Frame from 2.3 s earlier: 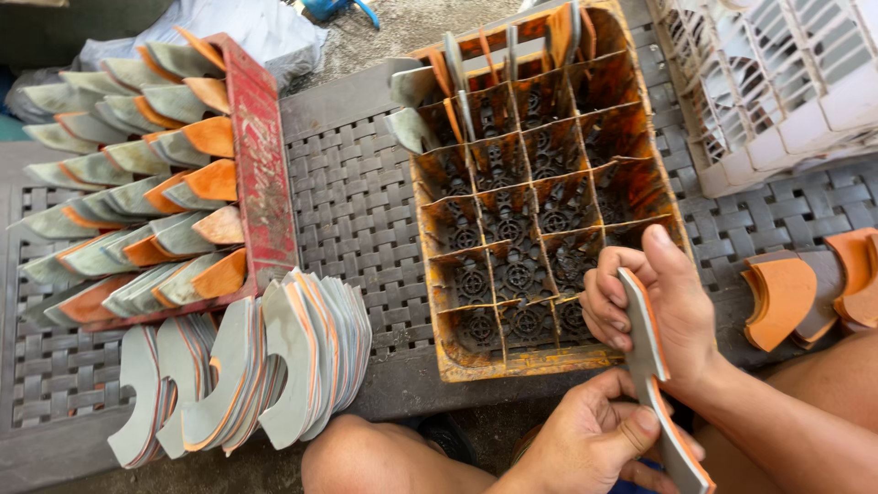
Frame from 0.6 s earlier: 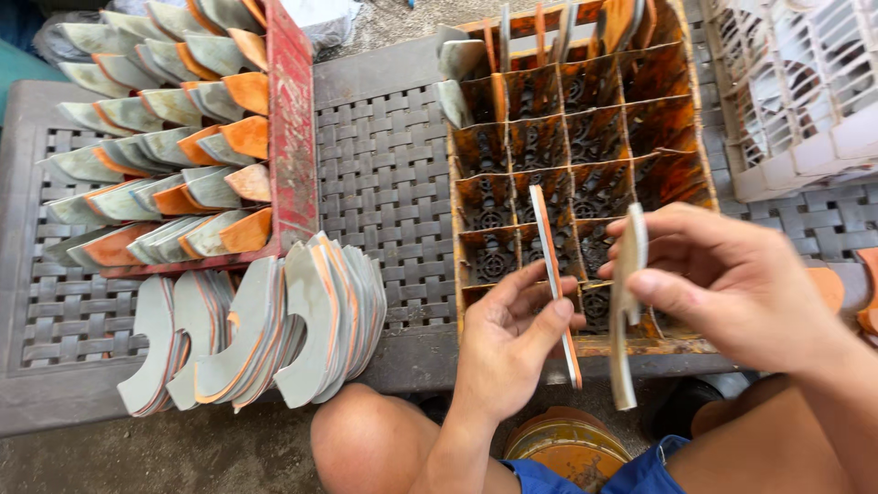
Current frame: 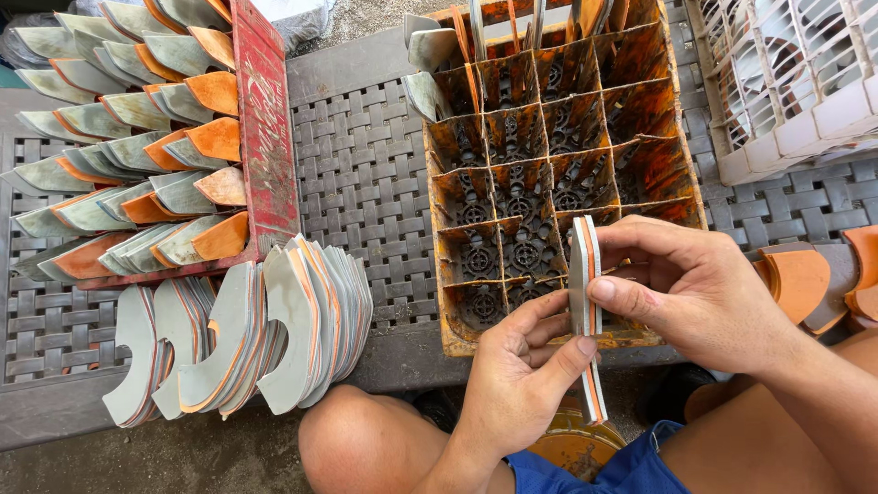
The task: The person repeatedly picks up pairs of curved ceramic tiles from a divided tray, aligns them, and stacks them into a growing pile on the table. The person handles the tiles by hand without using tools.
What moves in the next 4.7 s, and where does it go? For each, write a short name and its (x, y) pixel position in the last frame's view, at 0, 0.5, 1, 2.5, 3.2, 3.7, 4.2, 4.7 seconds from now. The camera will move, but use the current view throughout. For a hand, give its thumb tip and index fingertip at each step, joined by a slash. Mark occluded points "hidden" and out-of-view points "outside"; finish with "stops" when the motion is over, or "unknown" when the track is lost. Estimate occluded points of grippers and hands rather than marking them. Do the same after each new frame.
gray and orange curved tile pair: (590, 318) (586, 320) (582, 335) (606, 357) (650, 339) (622, 314) (628, 344) (645, 343)
gray curved tile: (598, 318) (595, 320) (590, 335) (617, 357) (662, 340) (625, 317) (622, 341) (639, 340)
left hand: (589, 342)/(579, 292) (590, 340)/(583, 293) (591, 347)/(591, 312) (627, 383)/(645, 392) (648, 385)/(653, 360) (633, 362)/(626, 351) (646, 394)/(642, 411) (644, 389)/(660, 385)
right hand: (600, 286)/(579, 248) (597, 287)/(577, 247) (594, 352)/(568, 214) (626, 302)/(604, 280) (718, 164)/(665, 264) (704, 158)/(637, 250) (722, 187)/(654, 303) (757, 167)/(700, 279)

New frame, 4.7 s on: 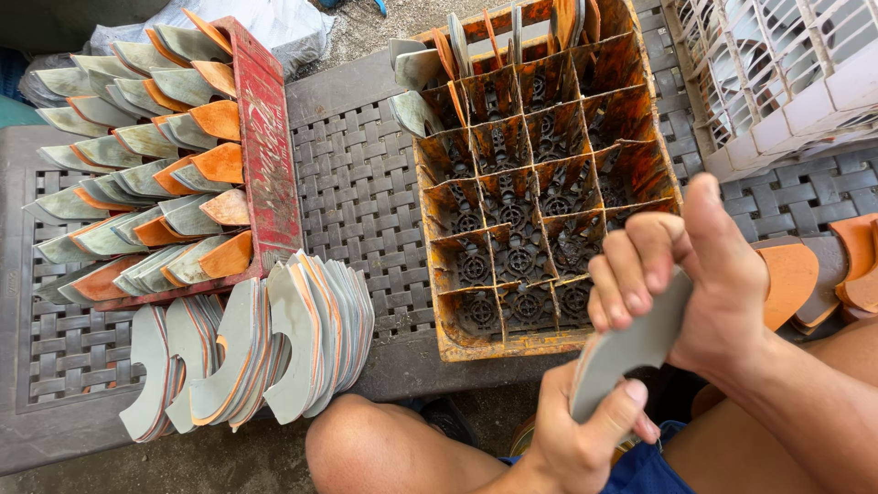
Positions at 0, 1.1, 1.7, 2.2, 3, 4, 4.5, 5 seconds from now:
orange curved tile: (457, 103) (457, 103) (457, 103) (472, 95) (501, 79) (657, 227) (666, 232) (650, 256)
gray curved tile: (414, 114) (414, 114) (414, 114) (404, 108) (446, 147) (446, 147) (446, 134) (526, 246)
left hand: (628, 388)/(644, 384) (541, 315)/(530, 328) (534, 303)/(524, 336) (535, 299)/(523, 332) (534, 299)/(518, 319) (416, 155)/(441, 113) (450, 148)/(429, 96) (536, 288)/(489, 205)
right hand: (714, 171)/(669, 279) (596, 256)/(591, 243) (421, 132)/(400, 92) (394, 140)/(372, 99) (481, 112)/(457, 78) (751, 211)/(722, 83) (773, 228)/(755, 87) (693, 235)/(664, 168)

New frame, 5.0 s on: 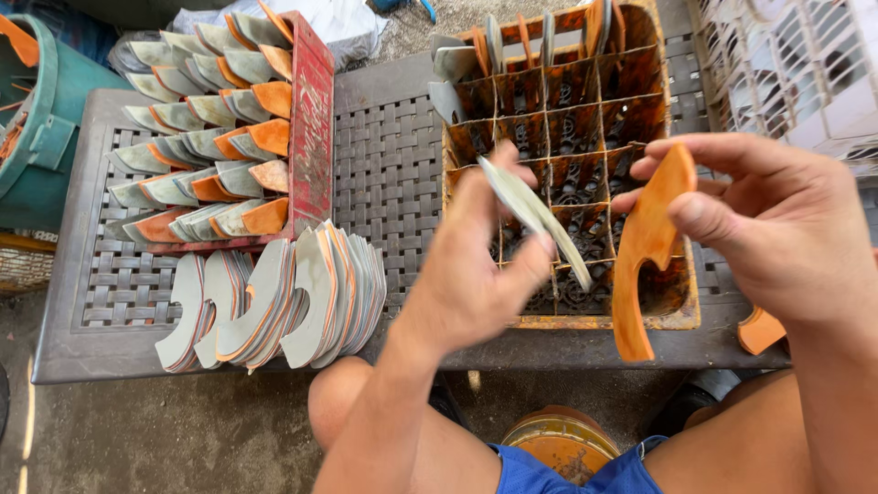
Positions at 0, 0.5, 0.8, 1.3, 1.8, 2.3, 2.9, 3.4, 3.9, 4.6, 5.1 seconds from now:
orange curved tile: (648, 244) (596, 301) (593, 306) (588, 308) (590, 285) (589, 284) (602, 279) (594, 271) (599, 271) (612, 275) (631, 287)
gray curved tile: (535, 220) (577, 299) (576, 303) (574, 304) (581, 281) (579, 280) (584, 275) (584, 267) (587, 267) (599, 271) (617, 282)
left hand: (535, 244)/(505, 171) (572, 294)/(554, 228) (563, 296)/(548, 231) (567, 298)/(553, 230) (580, 293)/(570, 276) (575, 290)/(567, 270) (576, 289)/(562, 263) (580, 293)/(592, 286) (583, 297)/(590, 284) (592, 299)/(595, 277) (593, 303)/(613, 309)
right hand: (670, 203)/(657, 151) (581, 251)/(578, 215) (574, 254)/(573, 218) (567, 254)/(563, 222) (585, 281)/(580, 158) (581, 275)/(582, 173) (591, 232)/(576, 189) (571, 273)/(574, 144) (577, 267)/(582, 141) (595, 219)/(572, 194) (615, 213)/(589, 196)

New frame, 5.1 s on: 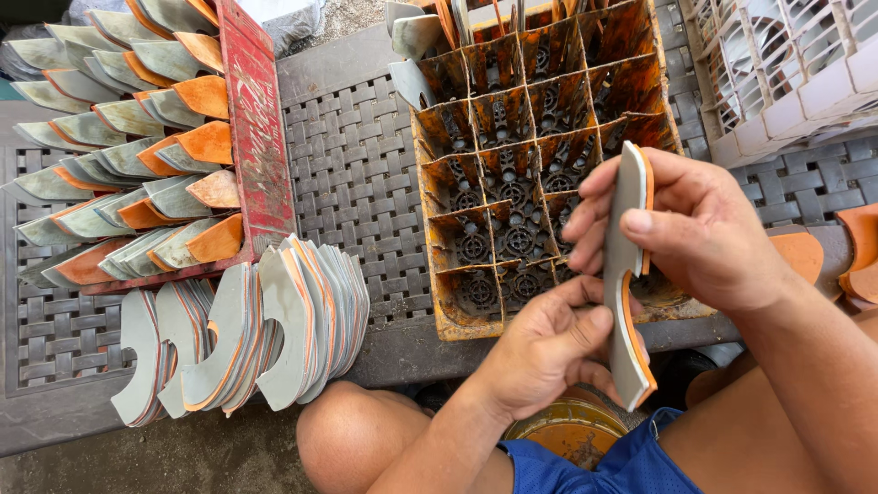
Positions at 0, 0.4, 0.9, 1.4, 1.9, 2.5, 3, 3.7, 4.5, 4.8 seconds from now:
orange curved tile: (635, 274) (669, 315) (641, 298) (624, 305) (654, 333) (674, 297) (623, 272) (604, 270) (589, 264) (593, 278)
gray curved tile: (621, 274) (656, 315) (628, 299) (611, 301) (645, 333) (661, 297) (613, 272) (597, 270) hidden hidden
left hand: (602, 307)/(622, 307) (648, 345)/(651, 350) (651, 330)/(652, 311) (639, 319)/(632, 293) (662, 345)/(675, 332) (659, 348)/(676, 311) (622, 326)/(636, 289) (605, 315)/(622, 282) (595, 315)/(602, 323) (599, 332)/(580, 331)
right hand: (626, 210)/(586, 186) (709, 123)/(658, 230) (666, 197)/(607, 255) (624, 229)/(590, 261) (618, 176)/(636, 269) (755, 123)/(679, 239) (630, 217)/(585, 199) (605, 218)/(580, 182) (588, 249)/(586, 232) (591, 260)/(579, 263)

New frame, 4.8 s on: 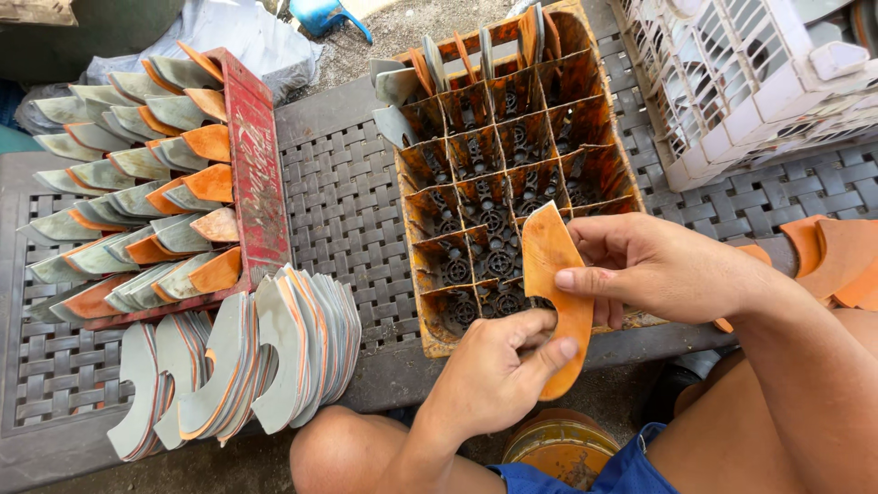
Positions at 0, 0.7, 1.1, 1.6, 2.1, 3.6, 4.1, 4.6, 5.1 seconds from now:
orange curved tile: (562, 295) (531, 351) (334, 334) (308, 338) (433, 306) (561, 302) (553, 308) (569, 315) (567, 307)
gray curved tile: hidden (522, 347) (323, 337) (299, 341) (429, 307) (555, 303) (548, 309) (563, 316) (558, 308)
gray curved tile: (394, 126) (394, 126) (394, 126) (412, 116) (418, 113) (571, 302) (563, 308) (580, 314) (577, 306)
left hand: (570, 344)/(556, 345) (525, 360)/(520, 337) (338, 347)/(329, 324) (316, 355)/(306, 336) (437, 311)/(426, 297) (557, 307)/(545, 285) (557, 308)/(544, 287) (567, 330)/(568, 289) (584, 327)/(581, 297)
right hand: (557, 278)/(550, 283) (541, 332)/(528, 325) (377, 173)/(361, 108) (401, 139)/(383, 113) (407, 136)/(400, 104) (566, 274)/(554, 223) (557, 297)/(550, 181) (572, 322)/(555, 203) (568, 304)/(529, 199)

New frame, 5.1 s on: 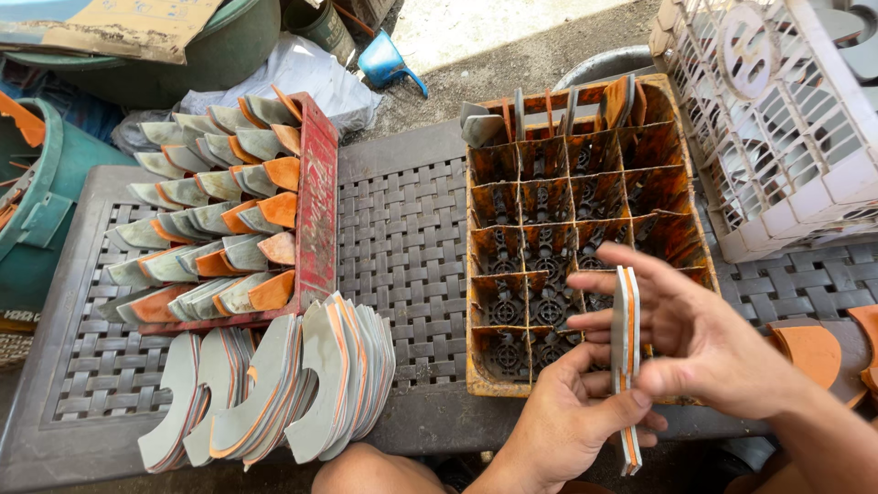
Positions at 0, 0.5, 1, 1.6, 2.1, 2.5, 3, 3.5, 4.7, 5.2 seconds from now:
orange curved tile: (630, 368) (644, 369) (651, 390) (674, 404) (699, 416) (698, 418) (698, 421) (697, 423) hidden hidden
gray curved tile: (620, 368) (632, 368) (642, 389) (664, 403) (682, 414) (642, 361) (642, 374) (688, 417) hidden hidden
gray curved tile: (635, 368) (650, 369) (659, 390) (681, 405) (704, 417) (704, 419) (705, 422) (705, 425) hidden hidden
left hand: (644, 391)/(638, 359) (651, 400)/(652, 379) (658, 428)/(668, 414) (684, 445)/(682, 416) (699, 474)/outside (642, 407)/(649, 420) (638, 383)/(659, 429) (645, 399)/(683, 446) (608, 335)/(594, 354) (603, 333)/(590, 353)
right hand: (639, 365)/(600, 257) (629, 323)/(603, 291) (627, 391)/(608, 306) (722, 259)/(681, 345) (751, 248)/(711, 351) (749, 248)/(667, 315) (701, 242)/(655, 320) (736, 246)/(715, 349) (698, 119)/(732, 99) (668, 110)/(671, 111)

